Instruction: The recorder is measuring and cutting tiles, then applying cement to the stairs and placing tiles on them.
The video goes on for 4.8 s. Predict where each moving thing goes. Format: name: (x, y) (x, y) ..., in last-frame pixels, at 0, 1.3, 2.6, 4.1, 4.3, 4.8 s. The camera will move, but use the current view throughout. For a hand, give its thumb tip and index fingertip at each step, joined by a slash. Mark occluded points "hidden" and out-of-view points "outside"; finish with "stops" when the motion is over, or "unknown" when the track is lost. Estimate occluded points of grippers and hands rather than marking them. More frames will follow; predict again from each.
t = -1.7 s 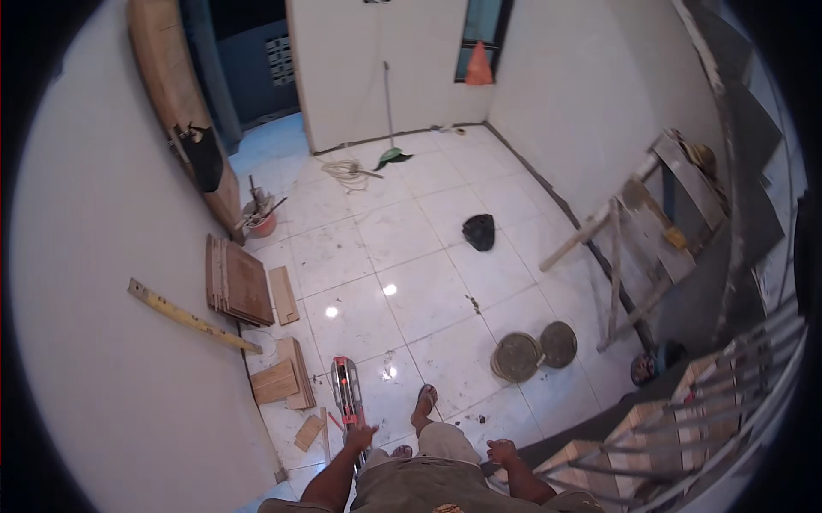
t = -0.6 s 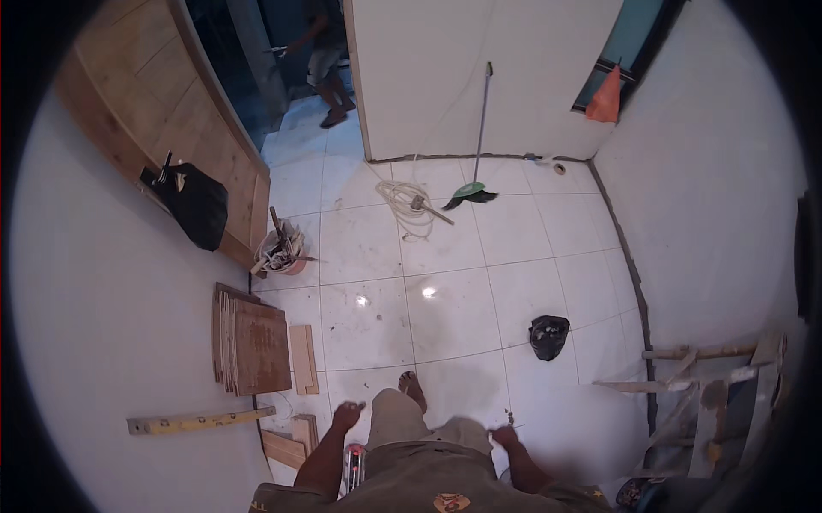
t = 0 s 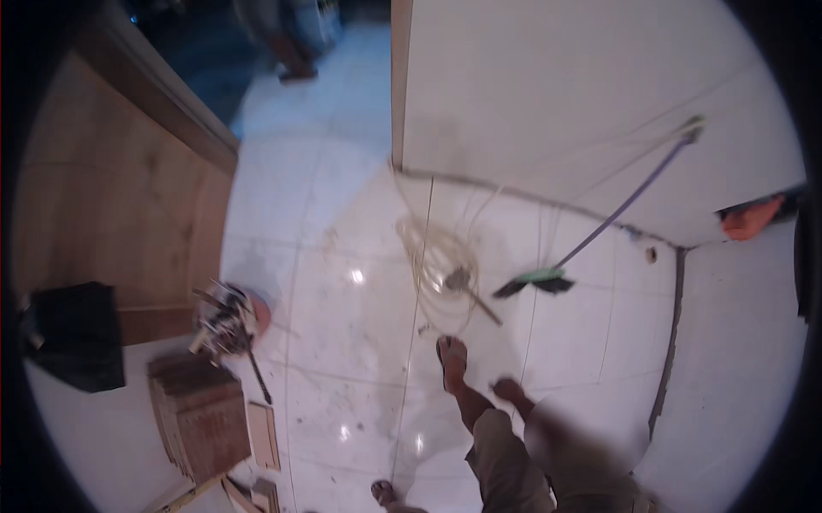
rubber mallet with wooden handle: (469, 291) (413, 391) outside hidden hidden hidden
left hand: (369, 508)/(370, 501) outside outside unknown
right hand: (477, 388)/(485, 390) (387, 415)/(395, 397) outside unknown

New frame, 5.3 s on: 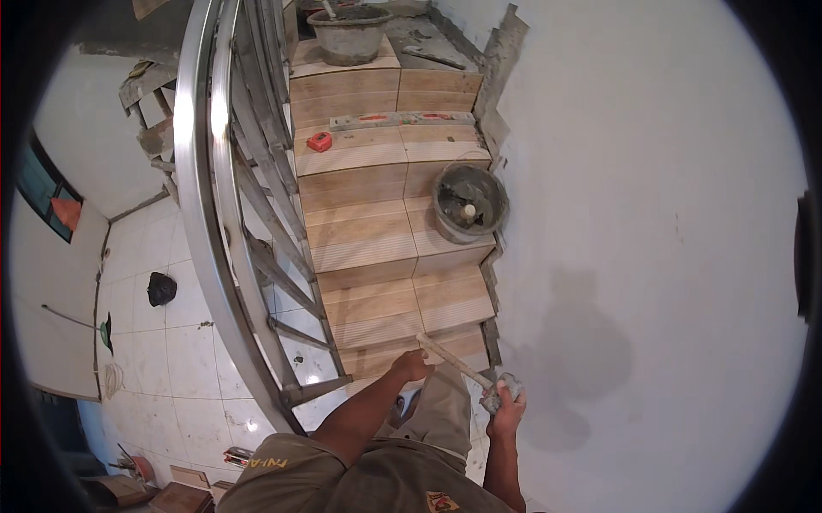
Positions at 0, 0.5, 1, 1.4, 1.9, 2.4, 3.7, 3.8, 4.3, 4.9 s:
rubber mallet with wooden handle: (480, 380) (472, 313) (504, 206) (476, 206) (461, 158) (436, 150) (448, 161) (446, 159) (446, 160) (457, 145)
left hand: (434, 369)/(423, 357) (370, 357)/(358, 351) (307, 174)/(304, 176) (347, 108)/(341, 110) (399, 86)/(398, 79) (400, 84)/(397, 77) (405, 83)/(396, 78) stops
right hand: (502, 383)/(506, 380) (492, 310)/(498, 307) (524, 206)/(530, 205) (505, 207)/(504, 211) (486, 165)/(480, 170) (456, 158)/(453, 162) (469, 170)/(464, 173) (469, 167)/(464, 172) (468, 169)/(462, 171) (473, 151)/(470, 156)

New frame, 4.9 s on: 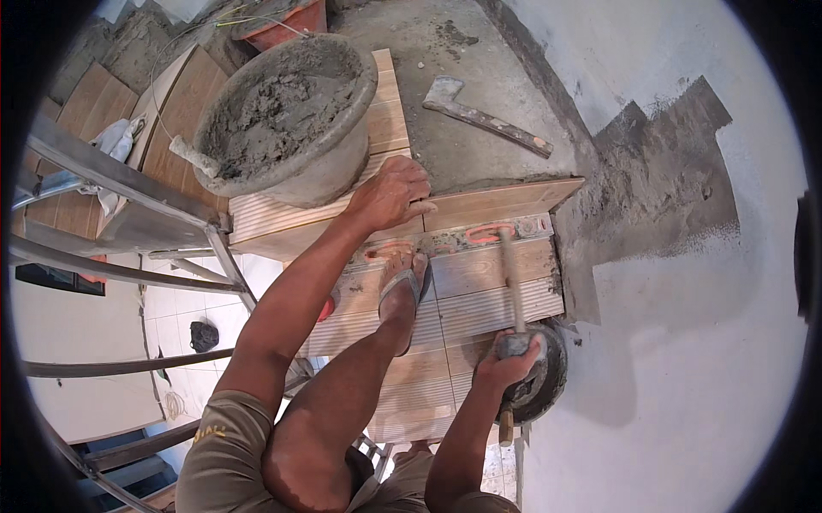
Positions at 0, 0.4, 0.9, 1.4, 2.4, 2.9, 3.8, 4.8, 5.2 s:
rubber mallet with wooden handle: (518, 310) (506, 302) (512, 304) (510, 302) (512, 315) (527, 366) (450, 274) (452, 257) (459, 273)
right hand: (538, 337)/(532, 333) (533, 328)/(528, 323) (536, 332)/(529, 327) (540, 337)/(532, 330) (537, 339)/(523, 332) (553, 365)/(546, 338) (448, 274)/(437, 268) (442, 253)/(428, 252) (441, 262)/(425, 259)

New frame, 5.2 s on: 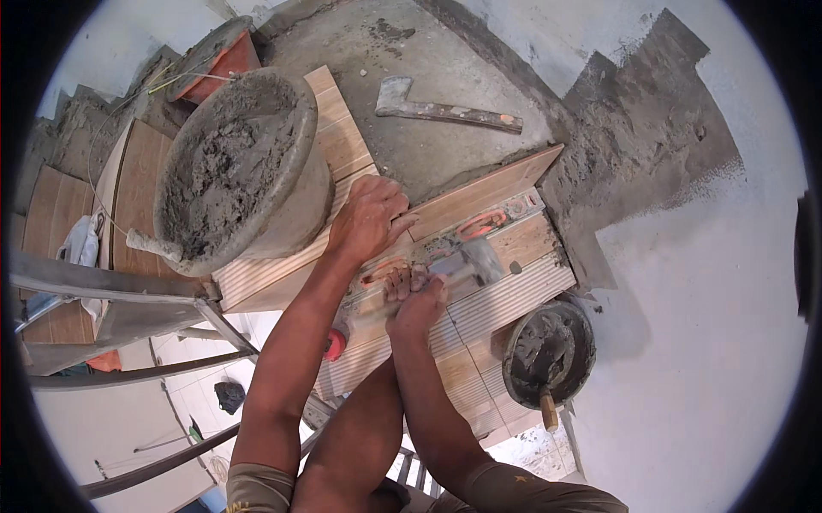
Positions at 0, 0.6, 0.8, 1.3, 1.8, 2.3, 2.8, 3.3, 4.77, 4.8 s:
rubber mallet with wooden handle: (455, 276) (446, 276) (449, 275) (463, 296) (448, 274) (436, 271) (434, 265) (431, 259) (454, 275) (444, 267)
right hand: (433, 270)/(416, 272) (414, 270)/(401, 274) (421, 267)/(407, 271) (437, 283)/(421, 287) (419, 273)/(402, 281) (409, 275)/(400, 274) (408, 276)/(403, 268) (407, 268)/(400, 271) (417, 276)/(402, 273) (412, 273)/(396, 272)

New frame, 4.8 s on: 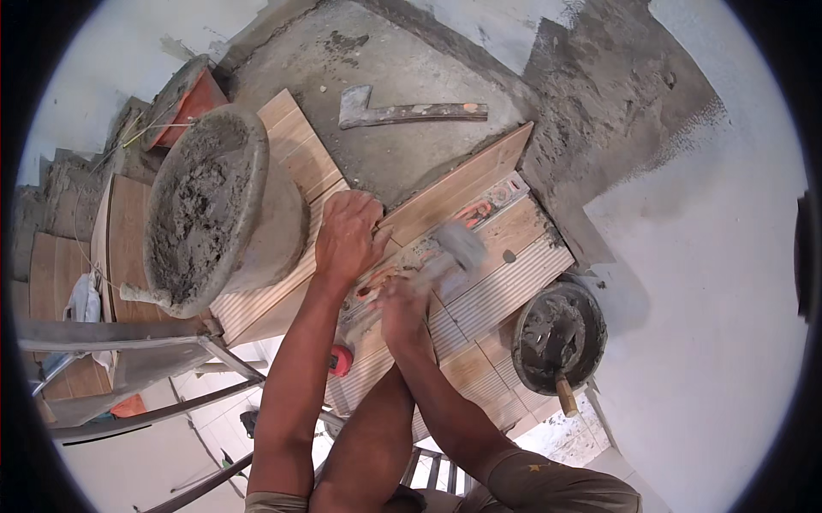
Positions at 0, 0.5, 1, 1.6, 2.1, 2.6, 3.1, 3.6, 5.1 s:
rubber mallet with wooden handle: (437, 267) (444, 276) (438, 265) (421, 261) (424, 268) (436, 274) (428, 269) (427, 263) (457, 296)
right hand: (405, 278)/(390, 280) (399, 281)/(398, 277) (397, 273)/(388, 276) (388, 279)/(385, 289) (389, 277)/(383, 280) (413, 280)/(405, 281) (401, 275)/(396, 287) (402, 273)/(396, 287) (444, 315)/(443, 324)

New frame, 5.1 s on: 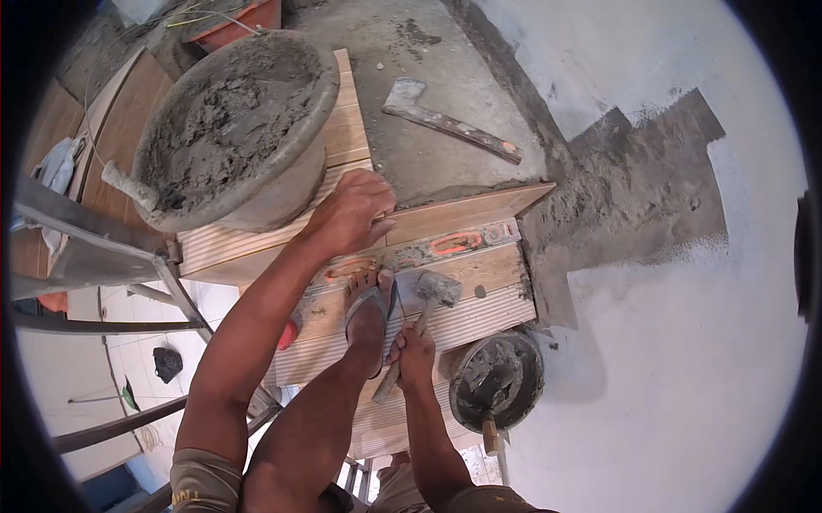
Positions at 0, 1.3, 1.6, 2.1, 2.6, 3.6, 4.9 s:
rubber mallet with wooden handle: (426, 312) (460, 227) (447, 225) (444, 228) (446, 230) (490, 222) (445, 284)
right hand: (408, 325)/(404, 333) (451, 269)/(453, 258) (438, 266)/(442, 259) (435, 273)/(437, 265) (437, 274)/(444, 261) (489, 266)/(506, 237) (437, 278)/(430, 286)

